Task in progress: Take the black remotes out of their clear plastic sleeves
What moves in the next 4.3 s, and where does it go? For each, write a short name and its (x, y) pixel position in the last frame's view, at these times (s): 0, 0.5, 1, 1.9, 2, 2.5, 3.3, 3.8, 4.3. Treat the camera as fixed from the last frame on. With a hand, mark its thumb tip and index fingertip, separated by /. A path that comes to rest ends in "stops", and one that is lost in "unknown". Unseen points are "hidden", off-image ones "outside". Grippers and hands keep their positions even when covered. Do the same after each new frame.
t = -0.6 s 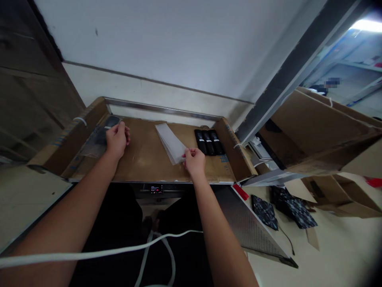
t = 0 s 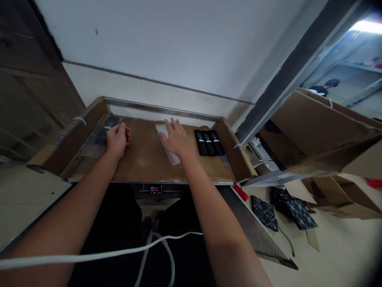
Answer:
clear plastic sleeve: (98, 139) (98, 139) (98, 139) (98, 139) (98, 139) (98, 139) (98, 139) (103, 136) (122, 145)
black remote with white label: (105, 131) (105, 131) (105, 131) (105, 131) (105, 131) (105, 131) (105, 131) (110, 123) (125, 138)
left hand: (126, 123)/(129, 131) (128, 123)/(131, 131) (128, 124)/(131, 131) (128, 124)/(132, 131) (129, 125)/(132, 131) (129, 124)/(132, 131) (128, 125)/(131, 131) (125, 136)/(118, 129) (136, 145)/(120, 138)
right hand: (161, 134)/(166, 122) (150, 135)/(156, 125) unknown

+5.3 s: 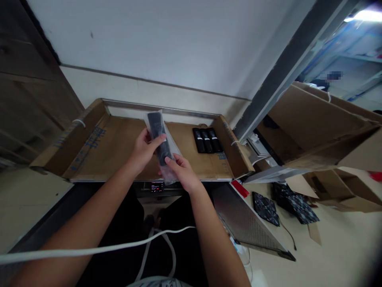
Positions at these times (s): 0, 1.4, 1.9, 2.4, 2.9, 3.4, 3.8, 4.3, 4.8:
clear plastic sleeve: (162, 147) (134, 134) (136, 152) (138, 165) (139, 165) (140, 164) (138, 159) (144, 156) (149, 148)
black remote with white label: (160, 140) (143, 148) (153, 153) (191, 137) (191, 137) stops
left hand: (162, 132)/(159, 133) (143, 107)/(125, 116) unknown
right hand: (166, 159)/(165, 161) (146, 165)/(149, 153) (160, 167)/(162, 150) (190, 143)/(196, 139) (191, 141)/(193, 139) (195, 146)/(191, 146) (155, 169)/(158, 163) (168, 161)/(167, 163) (167, 160)/(165, 158)

